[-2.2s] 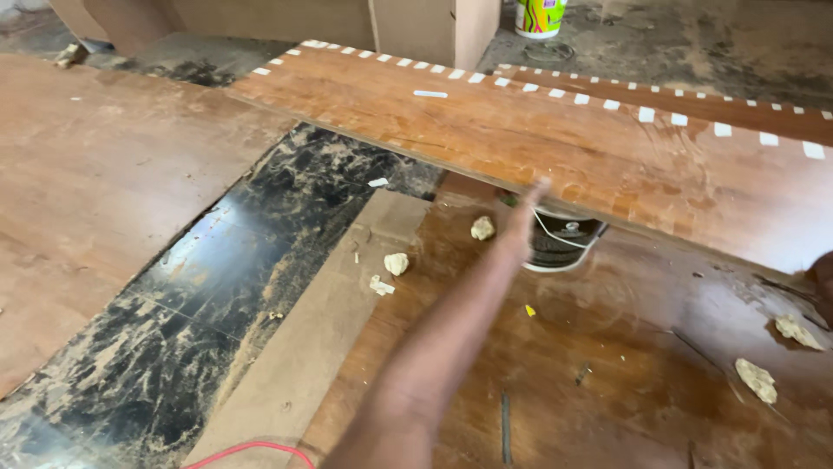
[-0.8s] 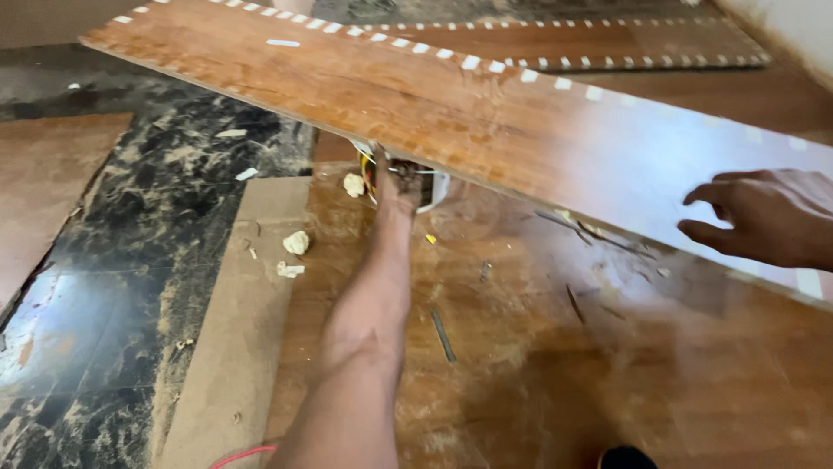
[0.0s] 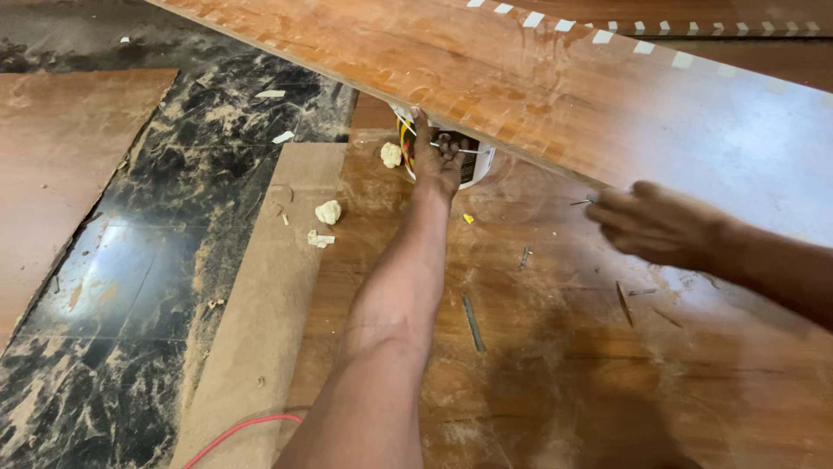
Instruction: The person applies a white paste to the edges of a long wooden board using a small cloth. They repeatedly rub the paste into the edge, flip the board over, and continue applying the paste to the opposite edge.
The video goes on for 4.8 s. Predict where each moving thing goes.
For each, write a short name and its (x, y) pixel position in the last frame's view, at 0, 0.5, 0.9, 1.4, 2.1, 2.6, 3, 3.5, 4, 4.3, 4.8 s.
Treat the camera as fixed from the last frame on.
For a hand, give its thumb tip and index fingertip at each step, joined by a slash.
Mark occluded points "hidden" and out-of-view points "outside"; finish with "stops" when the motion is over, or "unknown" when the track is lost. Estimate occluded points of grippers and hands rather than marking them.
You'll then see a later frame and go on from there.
long wooden board with taped edges: (534, 89) (533, 94) (529, 100) (521, 129) (478, 143) (451, 148) (451, 191) (429, 215) (453, 259) (430, 264) (419, 237)
crumpled wad of masking tape: hidden hidden (742, 256) (677, 318) (588, 363) hidden hidden hidden hidden hidden hidden
left hand: (413, 114)/(436, 130) (414, 116)/(435, 128) (420, 119)/(443, 137) (402, 132)/(420, 154) (358, 150)/(378, 180) (359, 102)/(369, 130) (352, 177)/(357, 202) (373, 282)/(366, 285) (404, 444)/(380, 420) (368, 405)/(347, 419) (315, 353)/(296, 374)
right hand: (619, 227)/(621, 217) (670, 282)/(686, 228) (766, 267)/(755, 247) (739, 361)/(659, 313) (697, 339)/(701, 267) (703, 319)/(713, 256) (711, 342)/(715, 281) (697, 392)/(694, 339) (680, 413)/(665, 376) (673, 452)/(634, 423) (569, 421)/(535, 414)

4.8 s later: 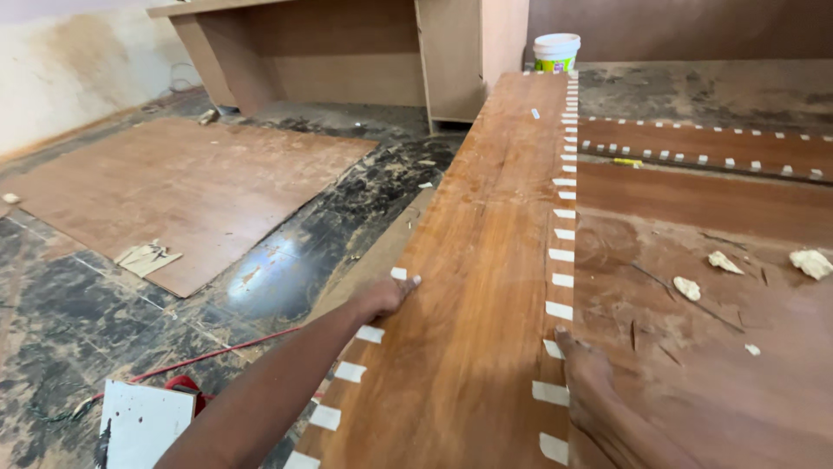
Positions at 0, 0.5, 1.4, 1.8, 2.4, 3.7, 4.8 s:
long wooden board with taped edges: (501, 208) (487, 198) (492, 193) (489, 207) (476, 179) (486, 185) (445, 203)
crumpled wad of masking tape: hidden hidden hidden (526, 329) (597, 217) hidden hidden
left hand: (419, 278)/(400, 299) (405, 248)/(387, 258) (383, 232)/(367, 238) (357, 258)/(326, 251) (485, 354)/(455, 287) (467, 300)/(480, 247) (335, 249)/(325, 240)
right hand: (563, 318)/(546, 326) (538, 305)/(523, 310) (504, 284)/(504, 311) (501, 282)/(500, 305) (621, 171)/(595, 198) (543, 179)/(526, 174) unknown

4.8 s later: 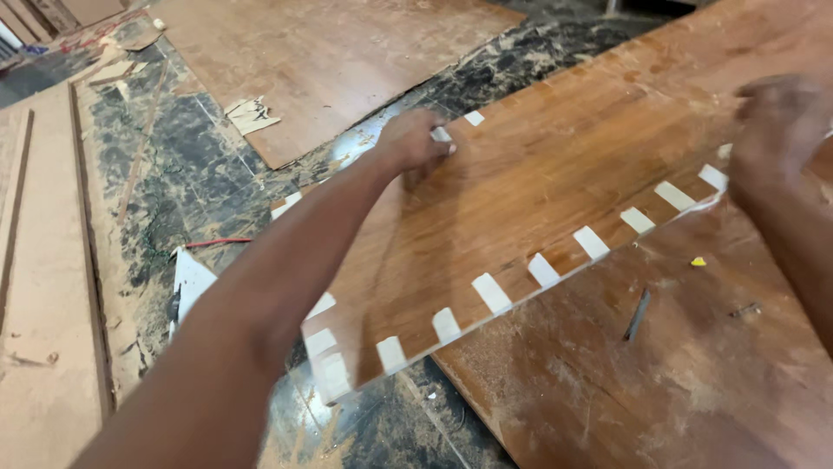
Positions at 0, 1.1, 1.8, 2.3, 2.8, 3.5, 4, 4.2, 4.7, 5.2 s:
long wooden board with taped edges: (625, 117) (654, 105) (665, 110) (669, 106) (646, 87) (639, 95) (638, 123) (638, 123) (621, 152) (617, 150)
crumpled wad of masking tape: hidden (617, 131) hidden hidden (603, 112) (601, 113) (558, 142) (528, 135) (592, 165) (590, 168)
left hand: (455, 146)/(446, 132) (509, 92)/(514, 92) (492, 115)/(490, 117) (500, 103)/(479, 101) (512, 108)/(510, 110) (497, 126)/(496, 133) (470, 84)/(457, 88) (512, 91)/(510, 109) (417, 182)/(407, 168) (419, 174)/(422, 161)

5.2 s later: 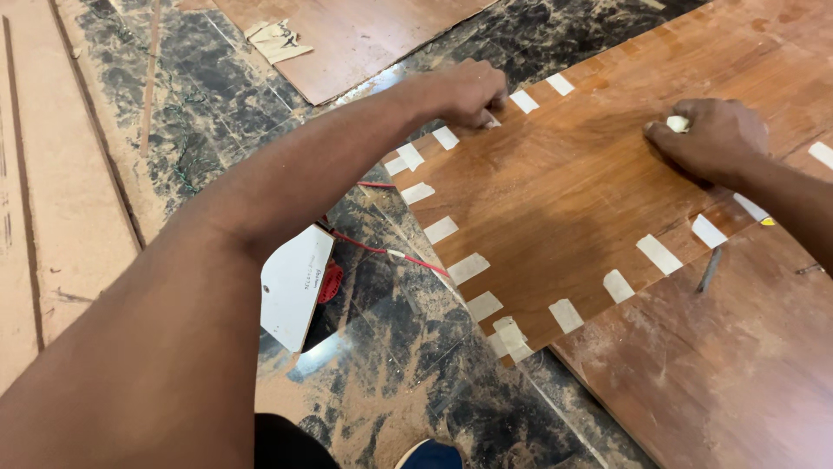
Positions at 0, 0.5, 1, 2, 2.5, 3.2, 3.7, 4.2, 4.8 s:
crumpled wad of masking tape: (678, 124) (678, 124) (679, 123) (674, 123) (674, 121) (590, 106) (680, 95) (679, 95) (673, 96)
left hand: (489, 123)/(492, 108) (490, 125)/(494, 118) (484, 110)/(479, 109) (462, 79)/(468, 116) (466, 124)/(459, 137) (574, 41)/(558, 70) (537, 111)/(524, 84) (532, 93)/(528, 87) (532, 101)/(524, 90)
right hand: (647, 129)/(670, 123) (650, 132)/(669, 125) (649, 129)/(671, 129) (647, 125)/(668, 128) (648, 124)/(665, 127) (595, 39)/(584, 73) (664, 89)/(681, 107) (664, 90)/(679, 114) (657, 92)/(676, 102)

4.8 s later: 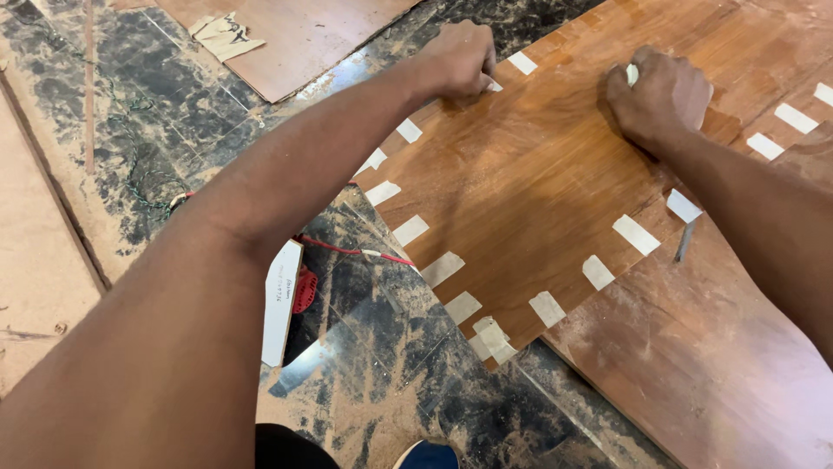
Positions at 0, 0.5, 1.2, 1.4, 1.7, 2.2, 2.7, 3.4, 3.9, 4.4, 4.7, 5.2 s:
long wooden board with taped edges: (683, 78) (688, 82) (690, 83) (688, 85) (686, 83) (692, 83) (689, 81) (681, 74) (673, 77) (694, 62) stops
crumpled wad of masking tape: (631, 74) (633, 76) (632, 76) (632, 75) (629, 75) (634, 74) (633, 75) (631, 72) (623, 73) (616, 73) (625, 53) (623, 50)
left hand: (491, 87)/(483, 76) (491, 82)/(496, 83) (483, 76)/(492, 63) (493, 86)/(490, 82) (497, 86)/(492, 79) (492, 70)/(495, 75) (484, 61)/(477, 65) (459, 82)/(452, 81) (433, 96)/(422, 94) (594, 58)/(587, 66) (541, 63)/(535, 43) (525, 67)/(517, 61)
right hand: (615, 71)/(635, 80) (619, 73)/(637, 86) (616, 72)/(636, 82) (616, 74)/(634, 91) (614, 74)/(632, 87) (616, 72)/(636, 82) (617, 71)/(636, 85) (615, 71)/(635, 83) (604, 74)/(626, 77) (597, 78)/(608, 74) (629, 62)/(626, 57) (624, 59)/(624, 59)

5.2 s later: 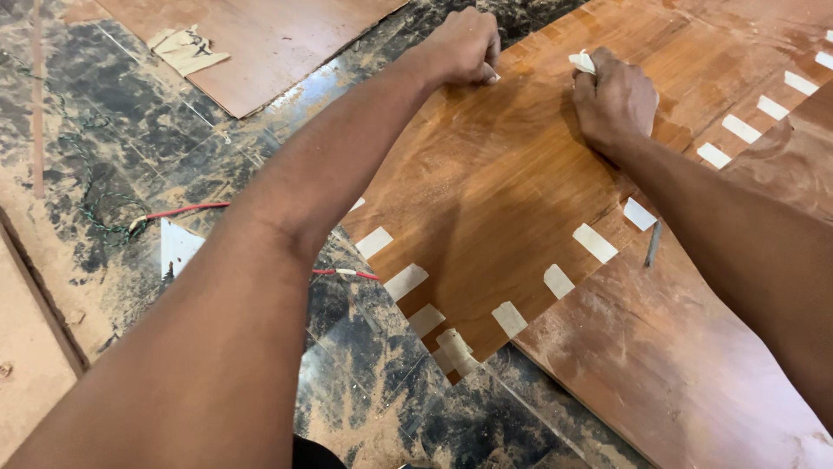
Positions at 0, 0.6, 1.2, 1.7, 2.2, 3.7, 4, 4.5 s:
long wooden board with taped edges: (651, 81) (650, 81) (649, 79) (641, 83) (626, 90) (578, 151) (573, 149) (606, 142)
crumpled wad of masking tape: (583, 63) (579, 64) (577, 59) (575, 60) (549, 73) (510, 92) (429, 113) (422, 115)
left hand: (491, 77)/(483, 72) (487, 70)/(487, 69) (451, 50)/(442, 46) (450, 86)/(446, 91) (451, 43)/(447, 48) (337, 148)/(345, 143) (354, 182)/(351, 162) (337, 154)/(329, 150)
right hand: (584, 71)/(585, 71) (582, 73)/(585, 73) (577, 75)/(582, 77) (573, 74)/(581, 80) (531, 52)/(538, 68) (498, 101)/(516, 109) (429, 113)/(439, 120) (417, 125)/(427, 122)

